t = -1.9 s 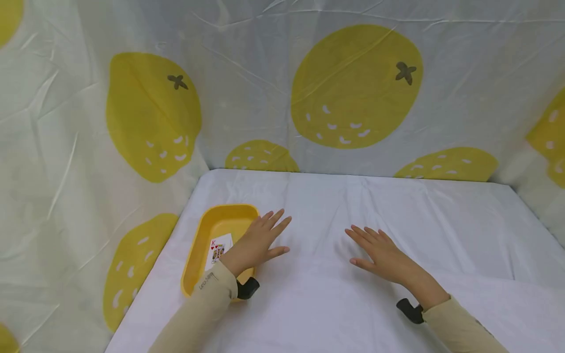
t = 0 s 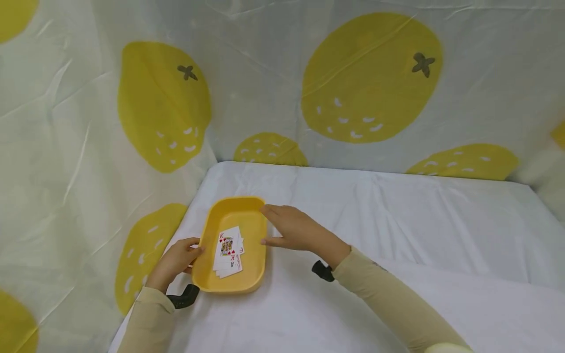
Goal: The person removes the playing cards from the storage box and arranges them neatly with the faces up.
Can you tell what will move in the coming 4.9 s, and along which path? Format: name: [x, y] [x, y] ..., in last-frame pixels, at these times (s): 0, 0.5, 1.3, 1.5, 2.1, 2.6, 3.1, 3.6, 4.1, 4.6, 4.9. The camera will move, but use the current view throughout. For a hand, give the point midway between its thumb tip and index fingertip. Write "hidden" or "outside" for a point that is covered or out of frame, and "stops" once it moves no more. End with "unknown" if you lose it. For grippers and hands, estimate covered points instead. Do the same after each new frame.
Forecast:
yellow plastic tray: [231, 245] [234, 247] [239, 250] [239, 250] [239, 250] [238, 250] [243, 248] [246, 249] stops
king of hearts card: [226, 246] [226, 246] [226, 263] [226, 261] [229, 256] [250, 230] [299, 242] [304, 254] stops
left hand: [210, 249] [211, 250] [216, 252] [216, 253] [216, 252] [216, 253] [219, 251] [224, 250] stops
right hand: [267, 227] [218, 243] [236, 267] [237, 267] [240, 257] [258, 233] [307, 247] [311, 258] [302, 236] [245, 233] [240, 252]

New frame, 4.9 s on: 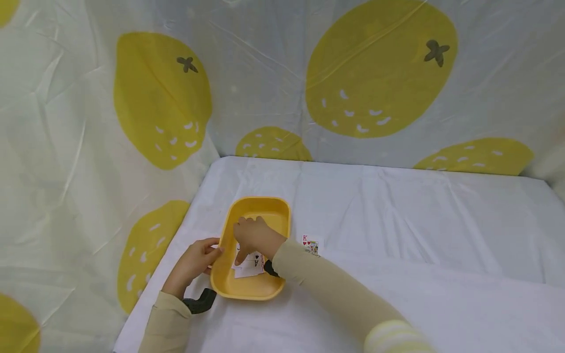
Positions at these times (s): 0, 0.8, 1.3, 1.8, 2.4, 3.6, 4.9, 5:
ace of spades card: [252, 260] [244, 256] [245, 252] [263, 237] [323, 234] [332, 248] [339, 253] [339, 253]
right hand: [243, 251] [250, 259] [248, 253] [264, 237] [325, 236] [329, 244] [251, 260] [253, 264]

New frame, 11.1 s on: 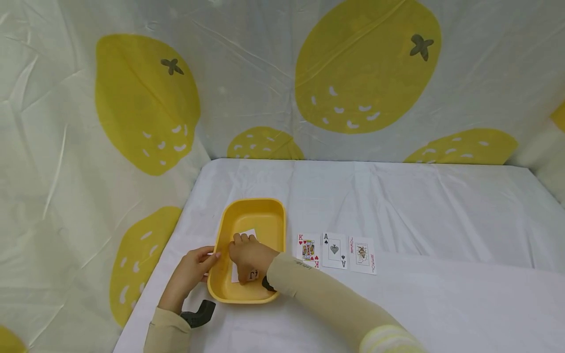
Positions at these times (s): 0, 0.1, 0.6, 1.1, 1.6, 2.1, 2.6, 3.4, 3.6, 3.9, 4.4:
jack of spades card: [238, 267] [238, 267] [237, 257] [264, 233] [308, 232] [352, 240] [383, 254] [384, 256] [389, 266] [389, 266] hidden
right hand: [244, 269] [243, 268] [242, 252] [270, 231] [313, 232] [357, 240] [388, 255] [385, 255] [376, 249] [357, 240] [314, 231]

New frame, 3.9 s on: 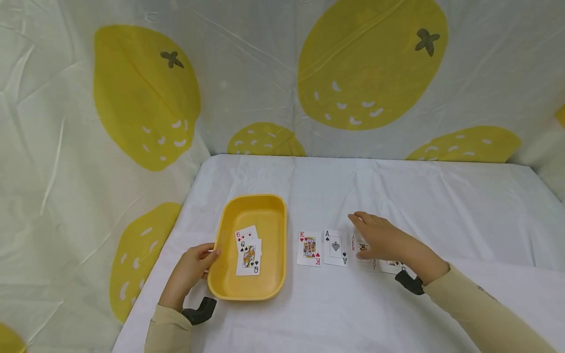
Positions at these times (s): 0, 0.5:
right hand: [359, 237] [316, 229]

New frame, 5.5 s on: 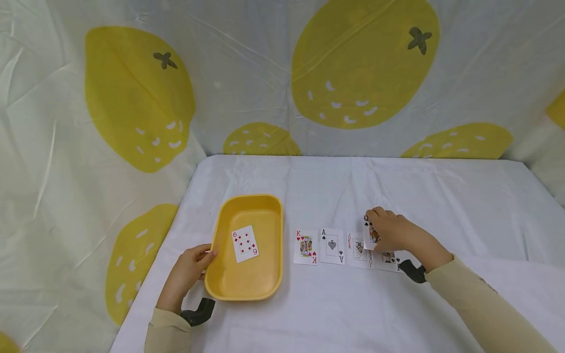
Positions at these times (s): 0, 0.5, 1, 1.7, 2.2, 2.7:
queen of spades card: [372, 232] [412, 246] [416, 255] stops
right hand: [377, 234] [417, 247] [421, 257] [397, 236] [347, 220] [280, 221]

